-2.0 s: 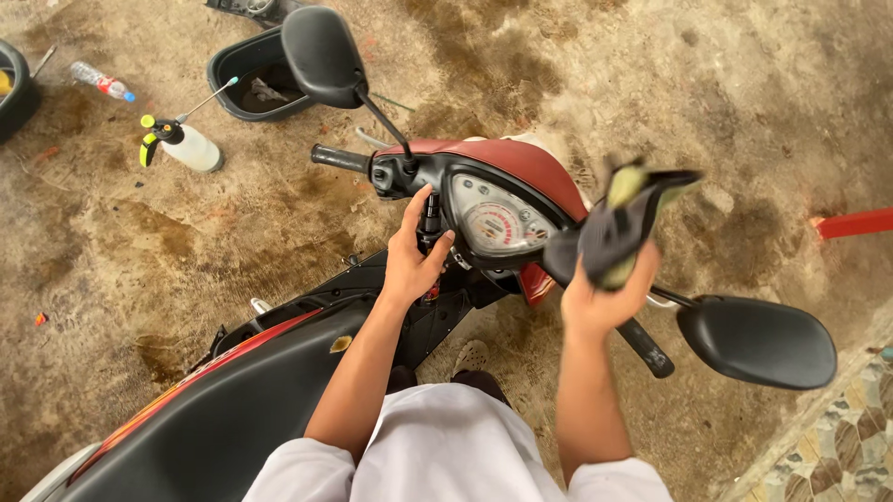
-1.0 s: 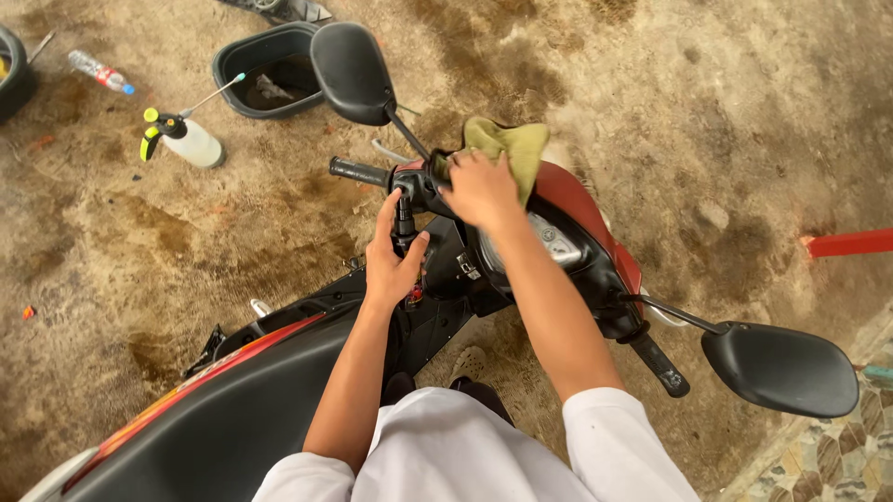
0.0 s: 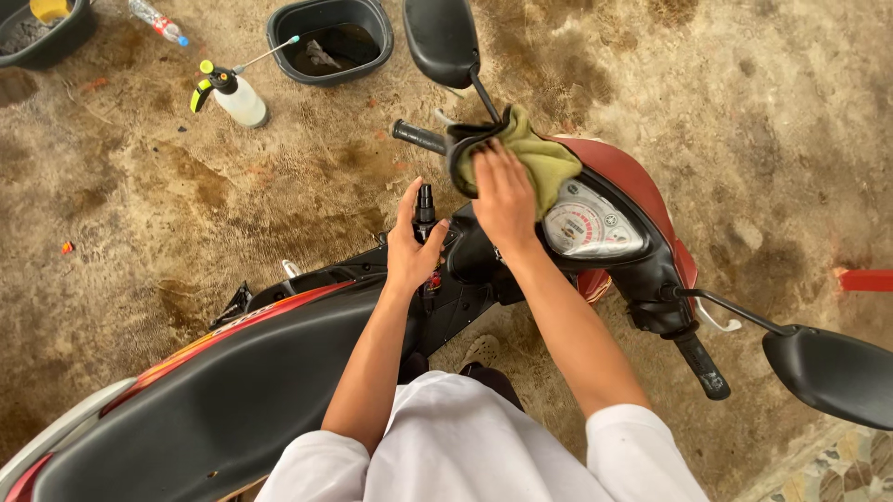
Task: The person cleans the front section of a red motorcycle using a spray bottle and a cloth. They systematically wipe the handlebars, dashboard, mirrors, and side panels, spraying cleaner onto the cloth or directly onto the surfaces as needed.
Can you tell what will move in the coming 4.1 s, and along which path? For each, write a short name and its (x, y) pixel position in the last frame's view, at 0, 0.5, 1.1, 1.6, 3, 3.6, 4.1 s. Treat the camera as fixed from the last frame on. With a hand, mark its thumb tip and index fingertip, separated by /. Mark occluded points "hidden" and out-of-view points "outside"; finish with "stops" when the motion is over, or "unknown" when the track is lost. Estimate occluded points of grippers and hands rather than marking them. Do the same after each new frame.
green and grey cloth: (519, 156) (500, 158) (549, 165) (557, 182) (498, 197) (501, 175) (470, 188)
small black spray bottle: (426, 234) (424, 224) (430, 204) (441, 194) (405, 228) (403, 232) (395, 225)
left hand: (443, 222)/(418, 177) (441, 218)/(415, 173) (446, 196)/(421, 150) (457, 191)/(439, 142) (422, 224)/(398, 182) (420, 226)/(394, 183) (411, 220)/(384, 177)
right hand: (484, 176)/(481, 150) (481, 187)/(478, 152) (555, 161)/(562, 137) (512, 210)/(511, 166) (477, 207)/(467, 172) (478, 177)/(472, 149) (441, 204)/(439, 200)

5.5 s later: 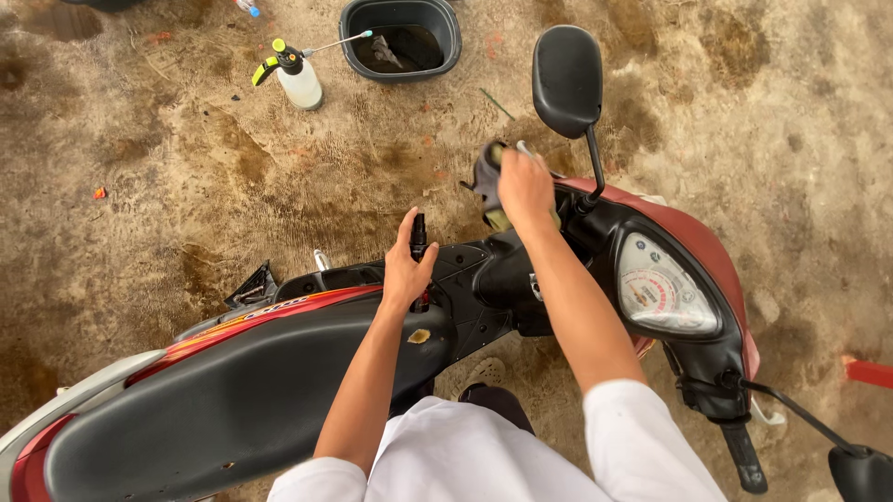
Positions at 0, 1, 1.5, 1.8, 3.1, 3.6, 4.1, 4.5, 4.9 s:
green and grey cloth: (500, 184) (760, 341) (692, 297) (656, 233) (683, 294) (673, 307) (663, 295) (600, 361) (588, 366)
small black spray bottle: (419, 251) (522, 266) (568, 307) (571, 303) (543, 261) (550, 279) (570, 308) (576, 316) (591, 361)
left hand: (433, 245)/(411, 207) (538, 270)/(534, 220) (584, 312)/(585, 263) (586, 309)/(587, 259) (558, 269)/(560, 220) (565, 288)/(569, 238) (587, 314)/(593, 262) (591, 320)/(593, 271) (607, 357)/(611, 315)
right hand: (503, 166)/(506, 156) (779, 366)/(823, 365) (645, 277)/(668, 253) (610, 220)/(621, 196) (654, 287)/(675, 269) (629, 296)/(667, 283) (625, 310)/(654, 284) (580, 364)/(585, 345) (602, 370)/(616, 354)

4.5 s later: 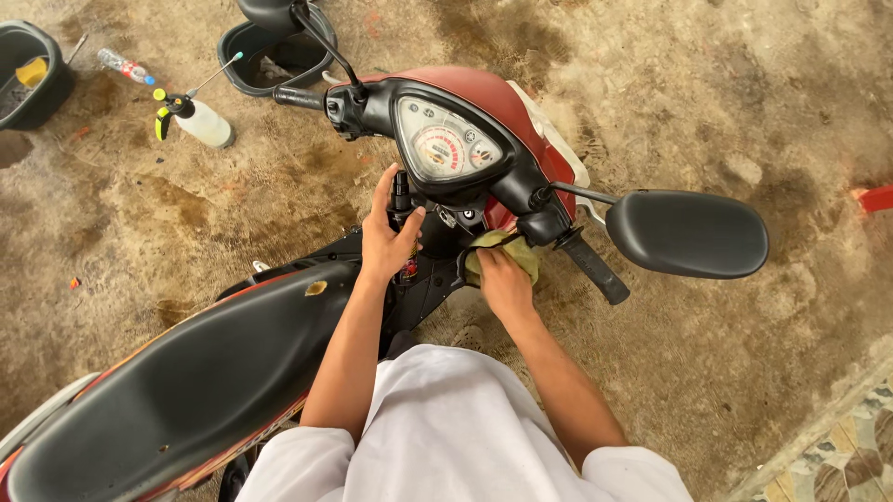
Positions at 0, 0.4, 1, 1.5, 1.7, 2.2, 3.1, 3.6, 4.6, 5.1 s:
green and grey cloth: (502, 258) (505, 270) (514, 287) (479, 228) (476, 236) (469, 236) (472, 239) (475, 239) (481, 246) (486, 255)
small black spray bottle: (402, 212) (451, 253) (472, 235) (414, 253) (404, 256) (419, 252) (415, 252) (420, 256) (413, 259) (412, 263)
left hand: (420, 211)/(394, 164) (467, 243)/(447, 201) (484, 225)/(468, 196) (426, 249)/(400, 221) (418, 255)/(394, 223) (430, 258)/(418, 219) (424, 257)/(414, 217) (429, 262)/(419, 221) (423, 265)/(415, 225) (424, 268)/(415, 228)
right hand: (485, 270)/(481, 249) (520, 269)/(526, 247) (532, 290)/(538, 267) (468, 250)/(472, 217) (467, 246)/(473, 212) (464, 246)/(471, 214) (466, 263)/(466, 223) (467, 250)/(472, 211) (469, 270)/(473, 231) (481, 273)/(489, 241)

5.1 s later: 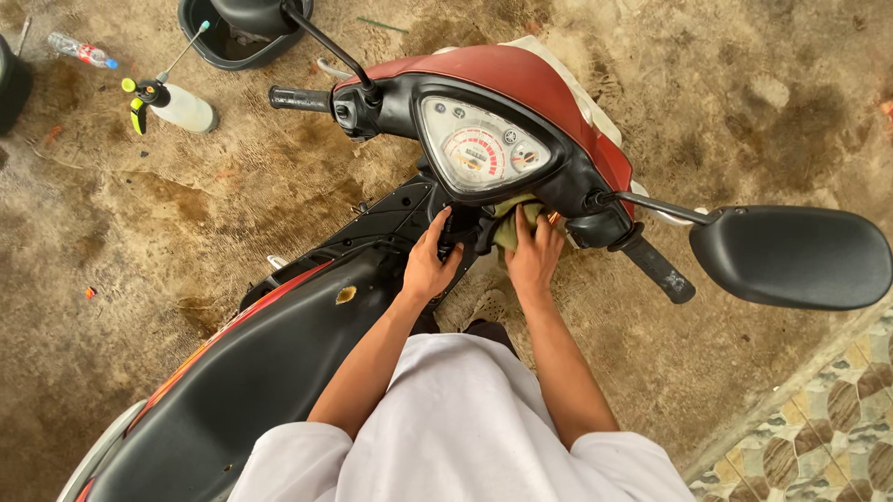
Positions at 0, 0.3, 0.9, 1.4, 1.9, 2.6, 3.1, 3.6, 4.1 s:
green and grey cloth: (516, 223) (507, 215) (643, 241) (637, 212) (646, 211) (561, 233) (503, 258) (482, 187) (496, 209)
small black spray bottle: (446, 244) (451, 246) (512, 255) (505, 298) (501, 297) (452, 252) (459, 187) (441, 214) (440, 224)
motorcycle handlebar with dashboard and mirrors: (479, 145) (479, 145) (490, 124) (500, 111) stops
left hand: (460, 248)/(446, 207) (464, 253)/(454, 211) (528, 258)/(514, 214) (516, 280)/(478, 254) (503, 274)/(460, 256) (462, 239)/(426, 217) (470, 185)/(448, 160) (447, 199)/(421, 184) (446, 211)/(423, 194)
right hand: (511, 241)/(519, 209) (503, 235)/(514, 192) (640, 268)/(696, 239) (626, 242)/(675, 196) (640, 233)/(686, 191) (571, 262)/(585, 219) (521, 272)/(513, 234) (488, 197)/(472, 176) (502, 212)/(519, 200)

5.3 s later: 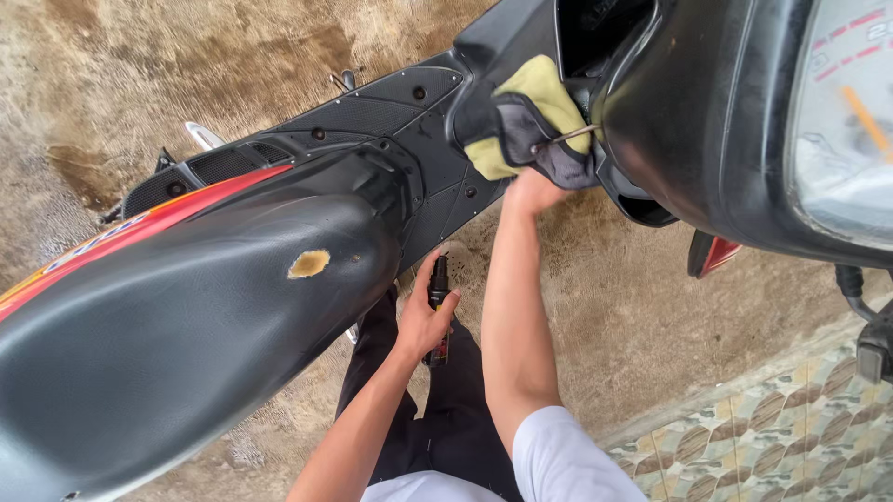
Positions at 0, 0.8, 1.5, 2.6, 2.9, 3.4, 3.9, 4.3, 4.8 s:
green and grey cloth: (533, 125) (547, 194) (542, 135) (552, 240) (576, 251) (528, 162) (520, 164) (515, 171) (526, 187)
small black spray bottle: (438, 300) (459, 278) (463, 283) (512, 219) (508, 201) (449, 236) (445, 247) (427, 246) (445, 251)
left hand: (458, 293)/(435, 249) (478, 274)/(456, 227) (483, 276)/(461, 229) (528, 224)/(516, 164) (532, 199)/(510, 135) (473, 226)/(442, 170) (469, 238)/(441, 183) (451, 240)/(418, 186) (469, 248)/(444, 189)
right hand: (553, 139)/(571, 136) (591, 195)/(575, 175) (571, 148)/(562, 133) (546, 264)/(581, 251) (565, 280)/(596, 262) (519, 181)/(533, 146) (501, 134)/(528, 143) (514, 160)/(543, 146) (537, 181)/(560, 160)

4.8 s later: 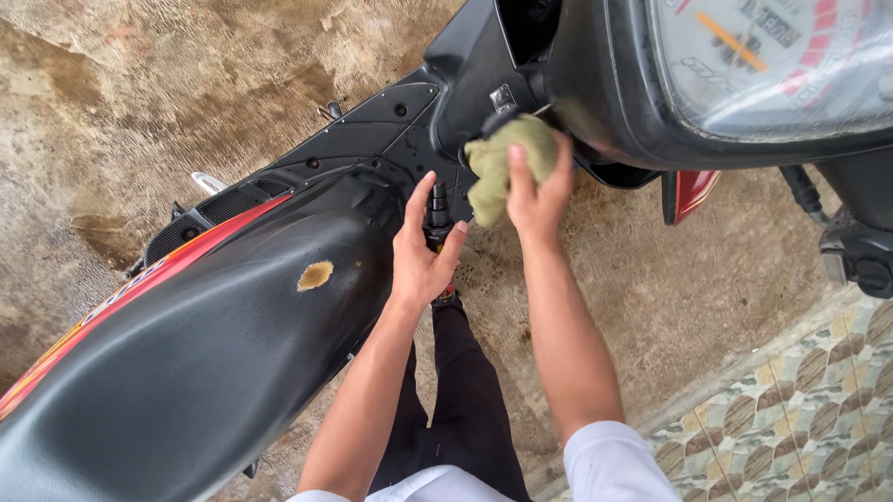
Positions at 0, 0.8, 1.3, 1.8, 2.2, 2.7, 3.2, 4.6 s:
green and grey cloth: (505, 160) (594, 249) (572, 190) (576, 185) (572, 185) (557, 189) (561, 195) (560, 198)
small black spray bottle: (438, 230) (540, 204) (489, 228) (487, 248) (477, 251) (474, 251) (469, 247) (453, 244)
left hand: (460, 225)/(428, 172) (566, 203)/(532, 161) (510, 226)/(476, 182) (507, 247)/(479, 201) (497, 252)/(471, 207) (493, 255)/(467, 210) (489, 251)/(463, 207) (472, 246)/(443, 201)
right hand: (514, 152)/(534, 131) (600, 256)/(634, 257) (579, 168)/(598, 162) (564, 166)/(618, 145) (561, 178)/(605, 160) (576, 171)/(619, 158) (566, 179)/(608, 157) (585, 208)/(585, 188)

